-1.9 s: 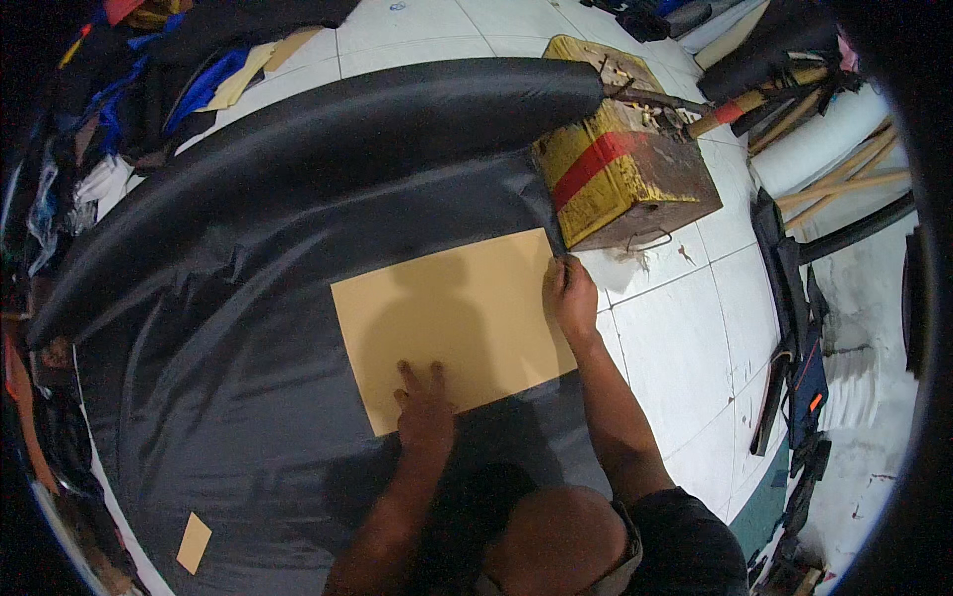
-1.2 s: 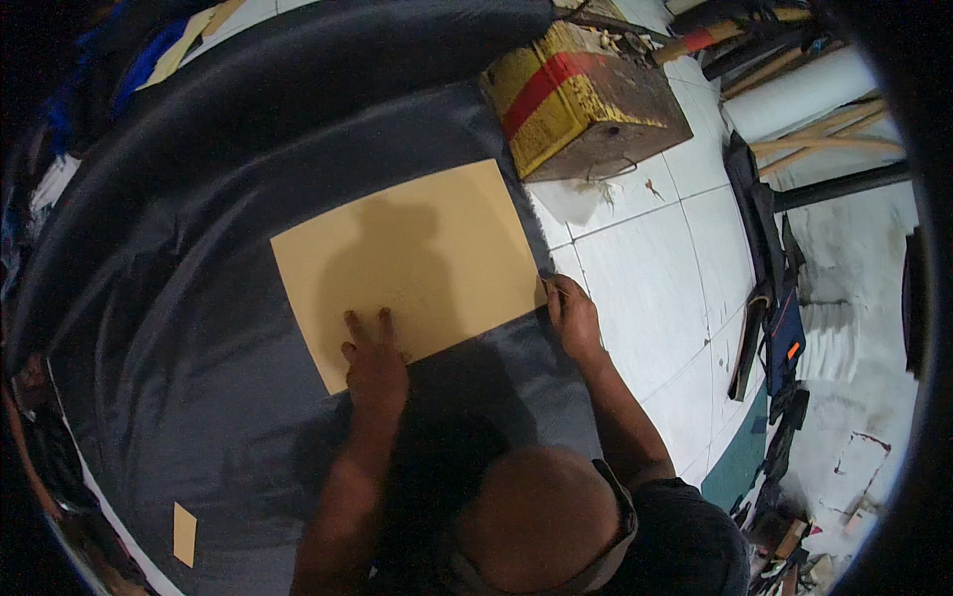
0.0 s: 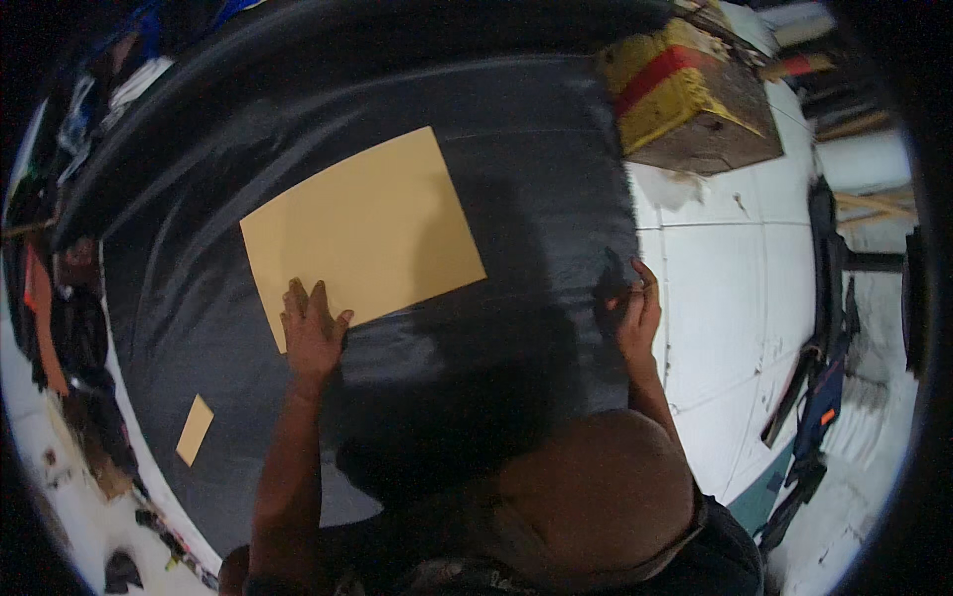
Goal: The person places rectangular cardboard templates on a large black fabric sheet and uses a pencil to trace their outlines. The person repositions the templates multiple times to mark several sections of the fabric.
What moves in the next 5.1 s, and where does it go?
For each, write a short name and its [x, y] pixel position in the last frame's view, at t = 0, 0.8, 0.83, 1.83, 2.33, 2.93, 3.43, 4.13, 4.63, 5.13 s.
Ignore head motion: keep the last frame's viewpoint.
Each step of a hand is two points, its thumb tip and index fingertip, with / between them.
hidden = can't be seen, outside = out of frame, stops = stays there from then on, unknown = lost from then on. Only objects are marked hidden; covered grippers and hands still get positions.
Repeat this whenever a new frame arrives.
large rectangular cardboard template: [362, 232] [299, 250] [300, 251] [300, 255] [299, 252] [294, 256] [302, 251] [300, 253] [278, 261] [278, 261]
short pencil: [631, 292] [416, 279] [416, 279] [416, 293] [429, 289] [424, 288] [423, 289] [417, 280] [249, 217] [243, 261]
left hand: [344, 313]/[317, 283] [283, 318]/[268, 297] [283, 319]/[269, 297] [279, 325]/[246, 314] [286, 319]/[250, 312] [287, 321]/[251, 317] [287, 322]/[248, 308] [299, 319]/[269, 294] [305, 304]/[272, 277] [289, 288]/[275, 268]
right hand: [638, 284]/[630, 265] [412, 297]/[404, 277] [412, 297]/[403, 277] [414, 301]/[405, 277] [424, 296]/[414, 273] [423, 294]/[412, 273] [423, 298]/[414, 272] [417, 285]/[410, 268] [244, 223]/[262, 221] [239, 272]/[246, 269]

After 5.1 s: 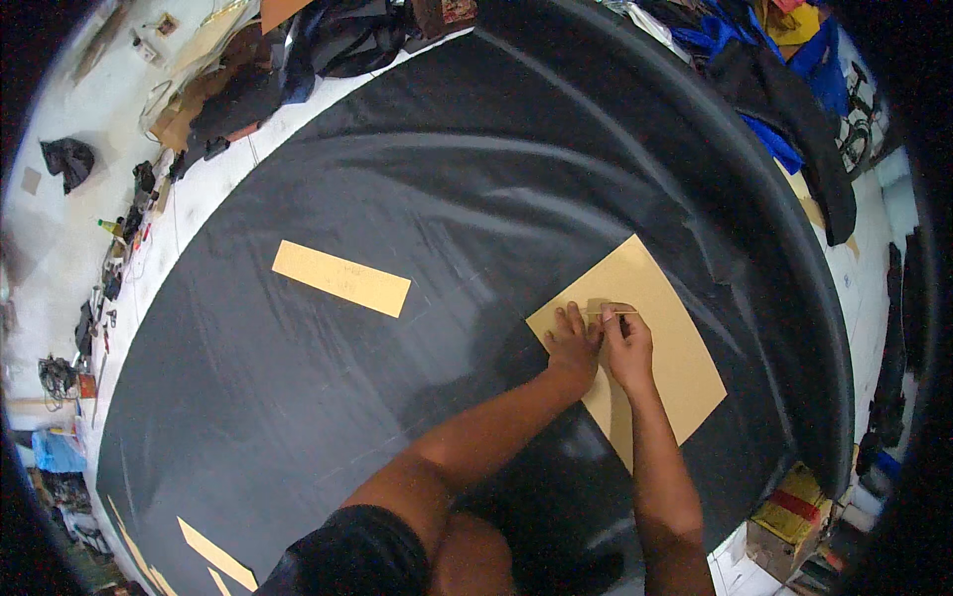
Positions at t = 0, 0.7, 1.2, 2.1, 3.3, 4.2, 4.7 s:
short pencil: [618, 311] [594, 303] [550, 303] [620, 248] [645, 238] [669, 278] [710, 354]
left hand: [586, 352]/[590, 321] [587, 356]/[590, 313] [591, 349]/[590, 326] [582, 359]/[588, 329] [576, 360]/[584, 330] [573, 359]/[581, 327] [560, 375]/[574, 322]
right hand: [608, 313]/[603, 311] [588, 303]/[585, 301] [541, 306]/[540, 304] [612, 251]/[614, 250] [646, 234]/[647, 232] [673, 280]/[672, 278] [710, 352]/[710, 350]

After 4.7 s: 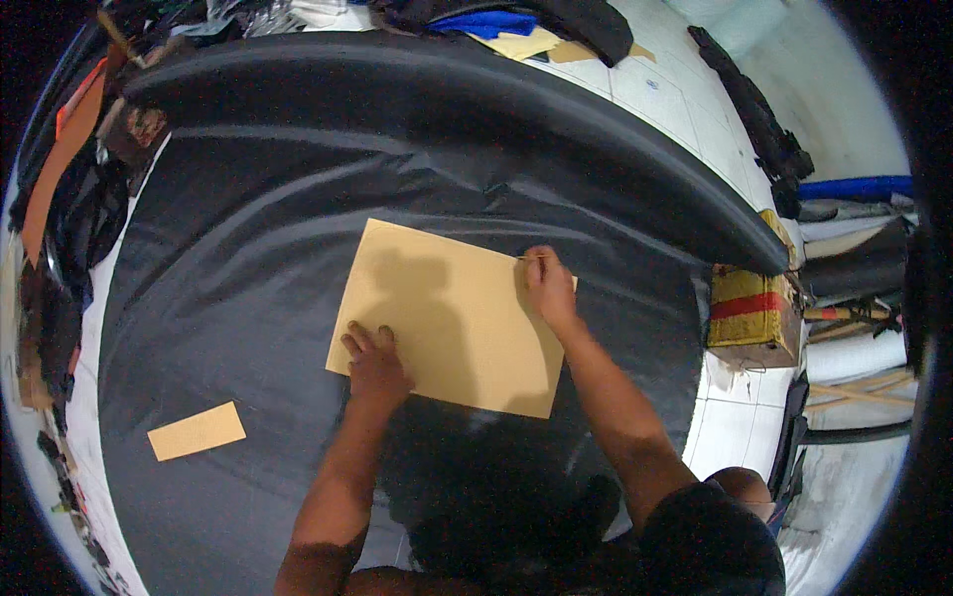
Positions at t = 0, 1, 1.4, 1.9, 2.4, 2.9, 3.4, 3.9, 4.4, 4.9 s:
large rectangular cardboard template: [451, 317] [451, 317] [454, 317] [362, 452] [286, 593] outside stops
short pencil: [530, 258] [586, 277] [608, 303] [471, 405] [416, 424] [302, 357] [258, 296] [296, 291] [225, 306] [228, 215]
left hand: [406, 381]/[381, 330] [403, 384]/[378, 328] [407, 378]/[384, 323] [366, 523]/[326, 502] outside [328, 561]/[307, 571] [330, 560]/[309, 571] [326, 569]/[306, 578] [391, 578]/[384, 584] outside
right hand: [528, 257]/[529, 254] [586, 276]/[586, 274] [605, 307]/[596, 300] [463, 408]/[461, 395] [412, 430]/[409, 421] [300, 362]/[309, 348] [257, 306]/[253, 279] [295, 300]/[295, 284] [232, 315]/[235, 308] [219, 231]/[222, 203]

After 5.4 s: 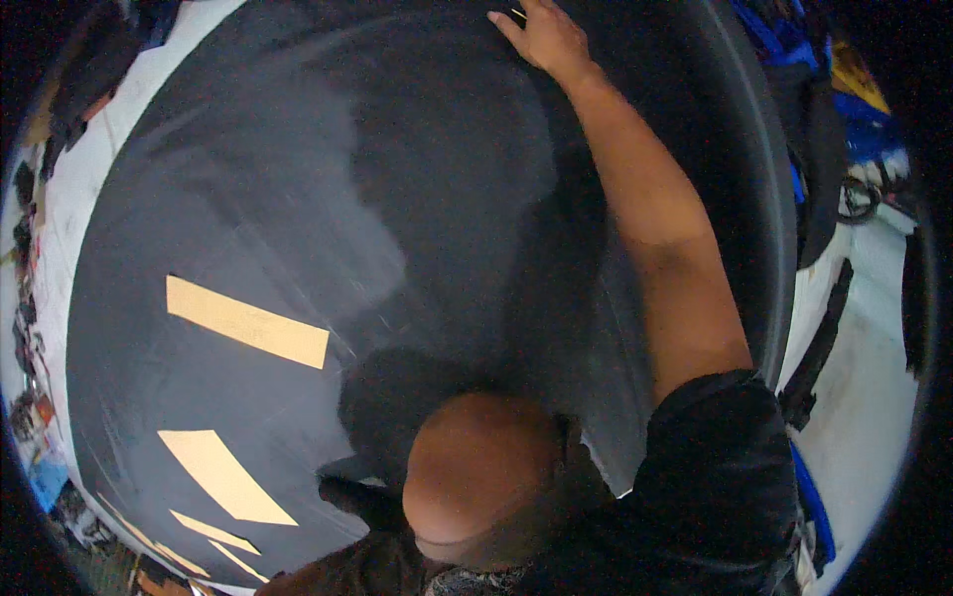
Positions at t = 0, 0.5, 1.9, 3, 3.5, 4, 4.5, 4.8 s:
short pencil: [518, 13] [555, 335] [313, 300] [299, 319] [300, 407] outside [461, 75] [396, 102]
left hand: [258, 537]/[249, 531] [190, 459]/[172, 444] [233, 375]/[217, 357] [238, 395]/[228, 381] [242, 411]/[223, 386] [249, 426]/[235, 407] [254, 390]/[243, 375] [260, 389]/[249, 374]
right hand: [500, 17]/outside [534, 332]/[544, 325] [329, 323]/[317, 285] [314, 342]/[301, 304] [323, 414]/[311, 391] [280, 61]/[321, 31] [461, 100]/[470, 82] [400, 119]/[413, 102]

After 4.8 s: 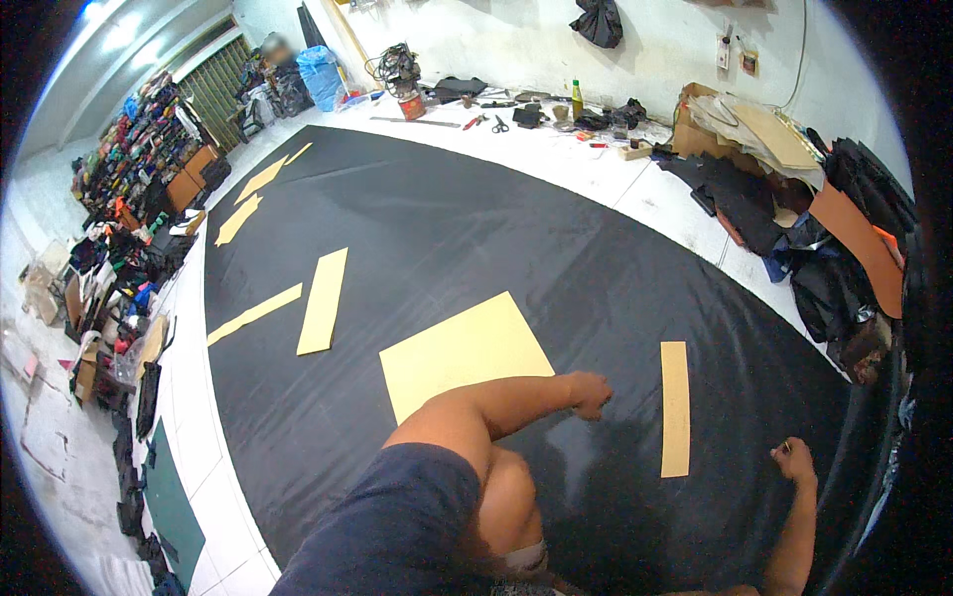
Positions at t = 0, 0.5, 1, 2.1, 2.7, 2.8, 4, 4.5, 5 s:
short pencil: [783, 448] [778, 448] [770, 446] [772, 446] [770, 449] [769, 448] [789, 454] [788, 470] [756, 357]
left hand: [593, 417]/[595, 404] [583, 405]/[584, 392] [581, 409]/[586, 394] [585, 399]/[588, 391] [585, 400]/[585, 392] [586, 401]/[585, 393] [550, 350]/[546, 331] [381, 387]/[368, 375] [344, 370]/[326, 371]
right hand: [776, 455]/[785, 456] [770, 456]/[779, 453] [765, 454]/[773, 451] [762, 456]/[774, 451] [760, 458]/[772, 454] [763, 459]/[772, 453] [775, 464]/[785, 466] [782, 477]/[791, 469] [755, 366]/[761, 353]

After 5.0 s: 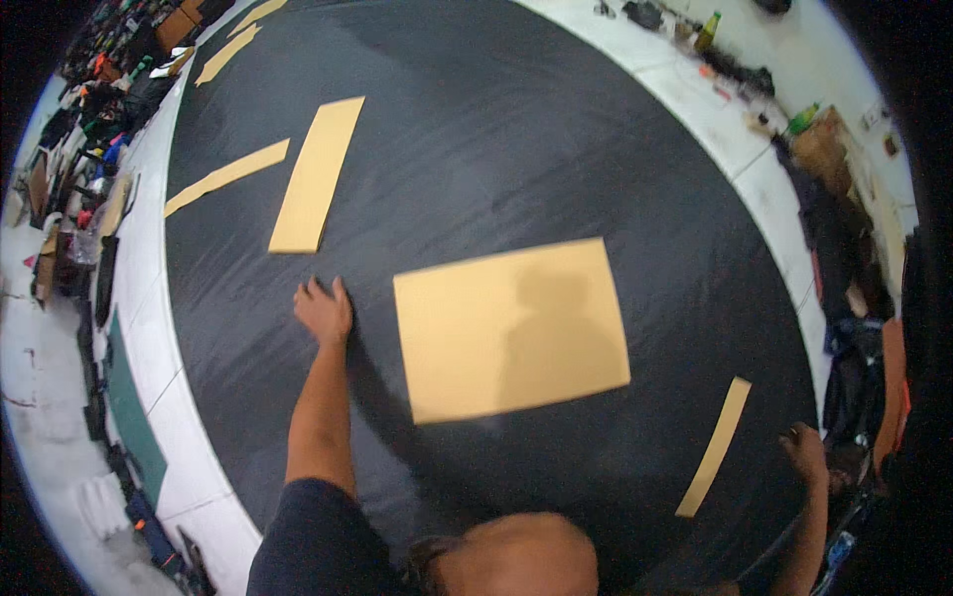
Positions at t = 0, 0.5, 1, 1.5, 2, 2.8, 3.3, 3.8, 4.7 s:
short pencil: [791, 434] [581, 222] [338, 175] [294, 144] [312, 134] [847, 417] outside [644, 587] [637, 586]
long narrow cardboard strip: [226, 174] [226, 174] [226, 174] [220, 177] [236, 168] [776, 231] [762, 492] [731, 503] [734, 511]
left hand: [334, 283]/[309, 280] [353, 294]/[325, 291] [367, 303]/[336, 298] [378, 308]/[342, 299] [372, 310]/[342, 305] [334, 280]/[307, 279] [329, 252]/[311, 236] [598, 247]/[618, 227] [678, 541]/[710, 521]
right hand: [786, 443]/[795, 432] [569, 234]/[585, 224] [335, 183]/[339, 173] [288, 166]/[298, 142] [300, 150]/[310, 136] [833, 402]/[830, 404] outside [646, 576]/[642, 578] [641, 576]/[653, 573]

